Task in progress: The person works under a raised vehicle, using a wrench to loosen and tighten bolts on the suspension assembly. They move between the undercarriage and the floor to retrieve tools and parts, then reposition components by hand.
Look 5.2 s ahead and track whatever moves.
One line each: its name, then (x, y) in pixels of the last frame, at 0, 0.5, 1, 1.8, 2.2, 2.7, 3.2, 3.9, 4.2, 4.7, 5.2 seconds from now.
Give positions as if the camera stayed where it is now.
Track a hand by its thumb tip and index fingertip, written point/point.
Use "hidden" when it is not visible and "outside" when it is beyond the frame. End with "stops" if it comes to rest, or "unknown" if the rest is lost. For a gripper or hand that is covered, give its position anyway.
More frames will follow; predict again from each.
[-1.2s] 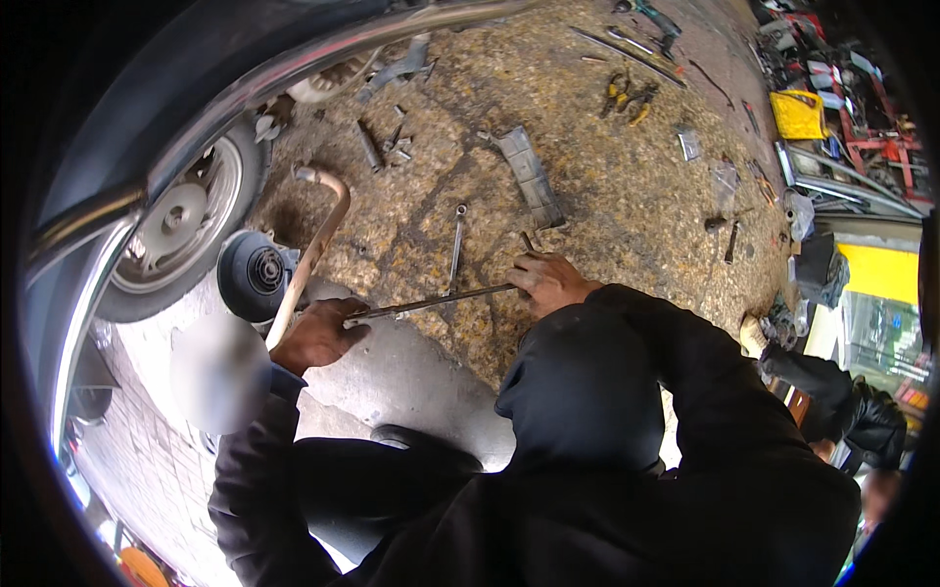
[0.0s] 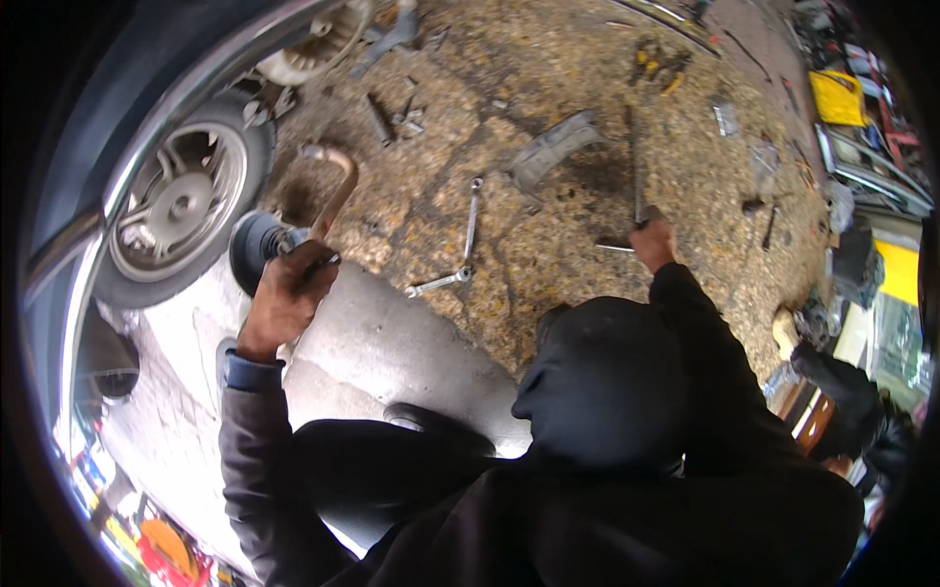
slim metal socket extension bit: (329, 260) hidden hidden hidden (869, 440) hidden hidden hidden hidden hidden hidden
clear plastic bag: (762, 161) (762, 161) (762, 161) (762, 161) (762, 161) (762, 161) (734, 174) (908, 195) hidden hidden hidden
left hand: (332, 270)/(329, 265) (353, 352)/(358, 362) outside outside (872, 450)/(860, 471) (860, 233)/(860, 246) (860, 200)/(857, 208) unknown
right hand: (634, 233)/(643, 225) (633, 307)/(637, 293) (690, 457)/(693, 444) (710, 509)/(704, 504) (810, 353)/(804, 349) (778, 190)/(774, 184) (740, 184)/(740, 185) (915, 250)/(910, 245) (919, 208)/(902, 200) unknown

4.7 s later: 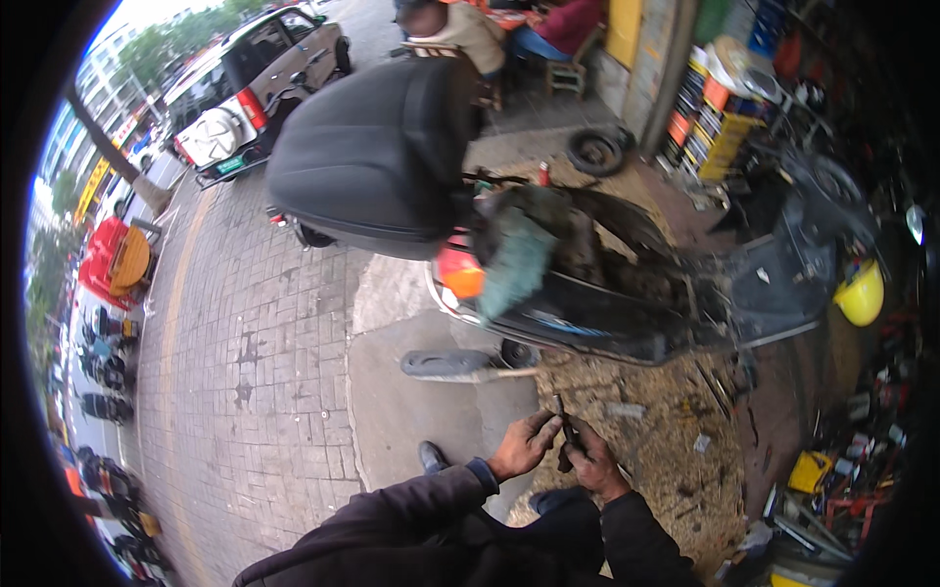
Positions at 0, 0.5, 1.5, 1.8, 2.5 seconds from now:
slim metal socket extension bit: (564, 421) (298, 366) (300, 250) (332, 204) (425, 151)
left hand: (558, 423)/(558, 424) (280, 374)/(290, 368) (288, 251)/(292, 251) (336, 194)/(341, 196) (446, 149)/(439, 151)
right hand: (567, 446)/(563, 420) (317, 369)/(312, 362) (303, 252)/(306, 253) (336, 210)/(337, 215) (413, 158)/(414, 162)

